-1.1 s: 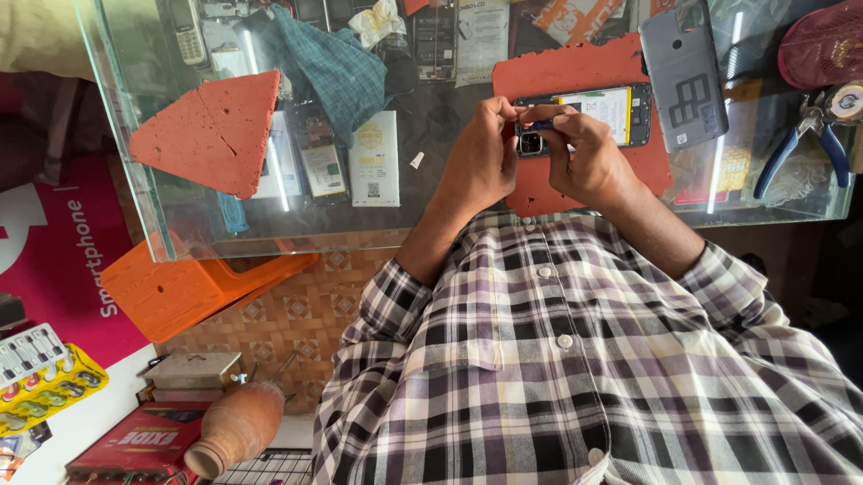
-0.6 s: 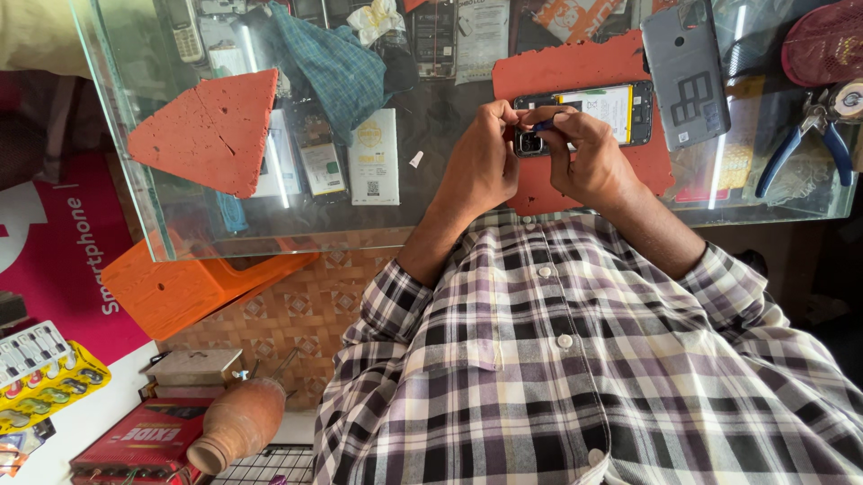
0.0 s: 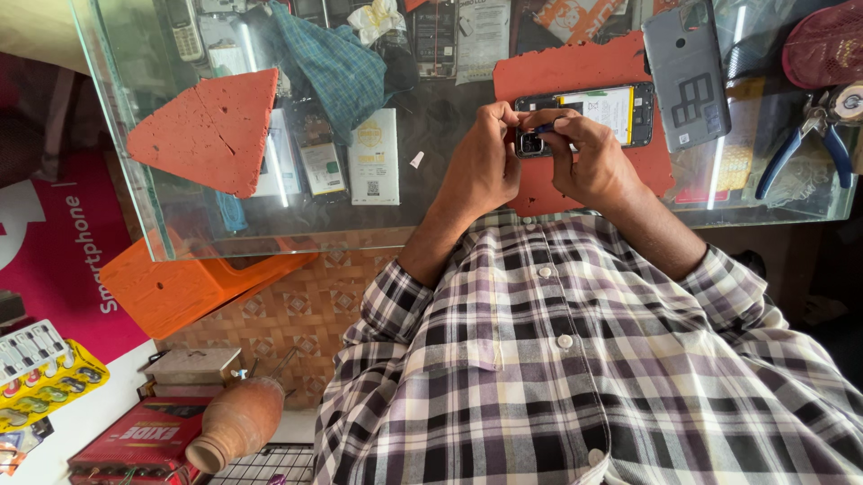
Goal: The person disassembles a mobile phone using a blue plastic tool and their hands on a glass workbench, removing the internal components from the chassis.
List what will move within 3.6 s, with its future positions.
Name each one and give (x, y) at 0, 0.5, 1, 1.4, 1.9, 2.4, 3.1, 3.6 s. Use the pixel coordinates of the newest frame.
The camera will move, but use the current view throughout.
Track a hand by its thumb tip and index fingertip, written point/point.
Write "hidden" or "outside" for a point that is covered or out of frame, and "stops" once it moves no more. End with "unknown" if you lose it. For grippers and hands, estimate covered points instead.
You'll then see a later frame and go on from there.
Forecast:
opened black smartphone with exposed battery: (585, 119) (585, 121) (585, 118) (585, 119) (586, 118) (588, 119) (591, 122) (573, 104)
thin blue plastic tool: (543, 128) (540, 130) (545, 122) (544, 121) (543, 122) (640, 95) (773, 57) (772, 71)
left hand: (510, 145)/(509, 116) (531, 155)/(504, 105) (539, 158)/(505, 99) (541, 159)/(502, 99) (539, 159)/(500, 97) (537, 158)/(514, 97) (545, 165)/(539, 107) (548, 139)/(526, 85)
right hand: (551, 131)/(559, 119) (543, 138)/(564, 120) (531, 132)/(560, 114) (536, 132)/(554, 114) (540, 128)/(553, 110) (535, 132)/(546, 119) (752, 96)/(756, 84) (609, 121)/(610, 104)

